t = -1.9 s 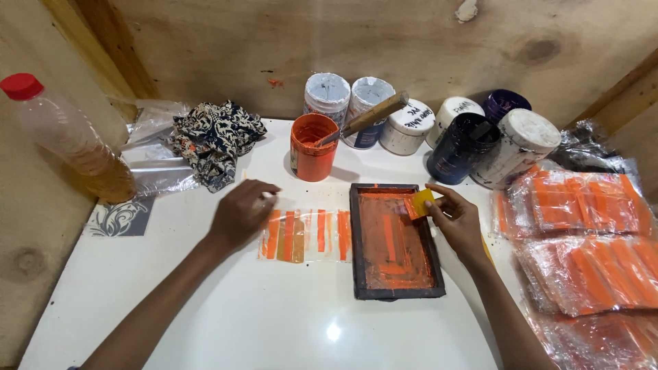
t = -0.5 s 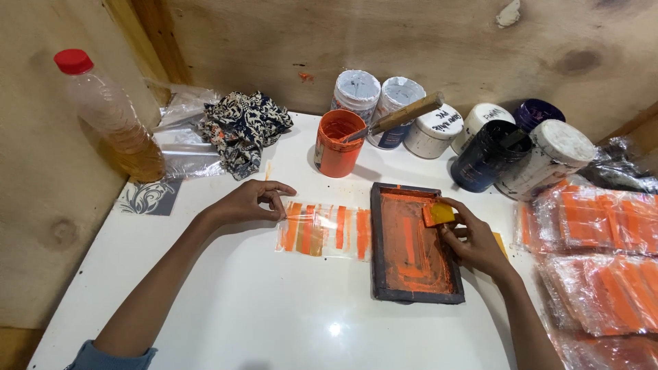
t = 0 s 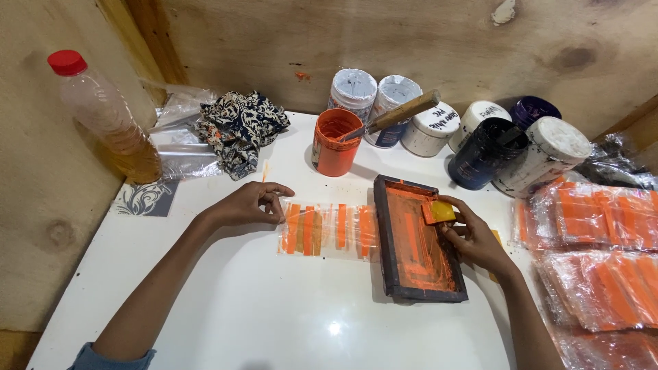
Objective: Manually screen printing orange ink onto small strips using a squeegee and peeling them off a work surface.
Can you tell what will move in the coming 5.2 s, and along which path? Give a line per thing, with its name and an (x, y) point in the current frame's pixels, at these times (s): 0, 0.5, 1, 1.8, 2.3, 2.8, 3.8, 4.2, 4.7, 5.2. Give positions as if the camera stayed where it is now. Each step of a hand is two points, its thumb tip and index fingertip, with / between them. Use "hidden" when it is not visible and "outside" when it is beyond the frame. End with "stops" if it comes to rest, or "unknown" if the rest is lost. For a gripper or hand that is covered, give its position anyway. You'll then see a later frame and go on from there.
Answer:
dark screen printing frame with orange ink: (418, 239) (429, 237) (448, 225) (420, 241) stops
small yellow squeegee: (438, 212) (441, 211) (466, 198) (441, 211) (442, 210) (441, 209) (432, 205) (422, 194) (413, 191) (411, 199)
left hand: (281, 224)/(293, 197) (281, 224)/(293, 196) (265, 218)/(278, 196) (279, 186)/(282, 169) (366, 282)/(374, 258) (414, 300)/(405, 229) (409, 296)/(395, 222) stops
right hand: (448, 232)/(441, 195) (450, 236)/(443, 199) (470, 220)/(472, 184) (453, 228)/(448, 195) (447, 226)/(446, 198) (444, 224)/(445, 196) (441, 210)/(443, 198) (428, 200)/(428, 187) (415, 196)/(417, 191) (417, 205)/(411, 196)

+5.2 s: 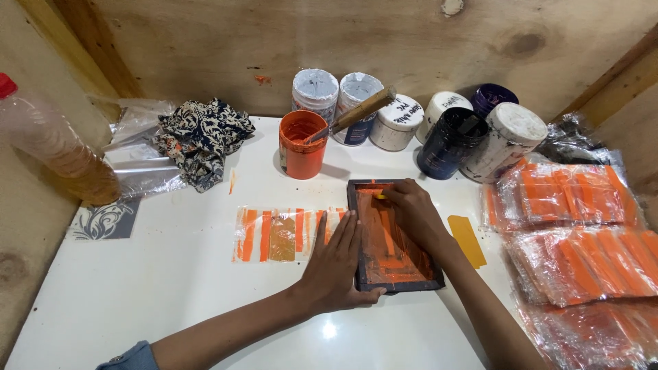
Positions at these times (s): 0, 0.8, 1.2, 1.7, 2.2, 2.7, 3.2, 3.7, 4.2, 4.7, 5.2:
dark screen printing frame with orange ink: (394, 235) (390, 235) (393, 236) (393, 236) (392, 236) (390, 236) (394, 239) (393, 238) (393, 238) (399, 232) (412, 222)
small yellow squeegee: (381, 195) (385, 251) (403, 232) (392, 192) (387, 219) (391, 264) (418, 201) (413, 203) (412, 203) (414, 201) (418, 198)
left hand: (384, 294)/(363, 221) (383, 294)/(360, 222) (384, 295)/(361, 223) (384, 294)/(361, 222) (384, 295)/(362, 223) (382, 294)/(359, 223) (306, 218)/(294, 184) (238, 208)/(247, 215) (237, 231)/(243, 223) stops
right hand: (387, 201)/(381, 192) (396, 261)/(389, 246) (416, 232)/(402, 228) (405, 199)/(393, 194) (391, 234)/(384, 217) (405, 264)/(397, 261) (424, 198)/(427, 181) (422, 215)/(427, 183) (421, 223)/(412, 194) (422, 222)/(413, 190) (425, 224)/(416, 188)

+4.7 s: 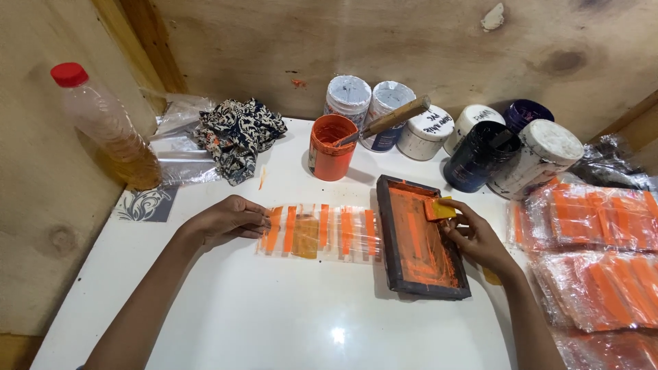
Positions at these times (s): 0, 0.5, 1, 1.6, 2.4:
dark screen printing frame with orange ink: (422, 238) (437, 229) (424, 265) (275, 288) (196, 258)
small yellow squeegee: (439, 210) (444, 207) (426, 220) (298, 233) (239, 216)
clear plastic strip with orange stripes: (335, 232) (336, 234) (326, 231) (301, 176) (268, 155)
left hand: (265, 222)/(272, 217) (263, 221)/(270, 218) (260, 205)/(267, 215) (271, 127)/(281, 137) (250, 107)/(256, 116)
right hand: (446, 231)/(439, 198) (449, 233)/(443, 196) (441, 243)/(426, 209) (306, 253)/(295, 224) (259, 233)/(264, 219)

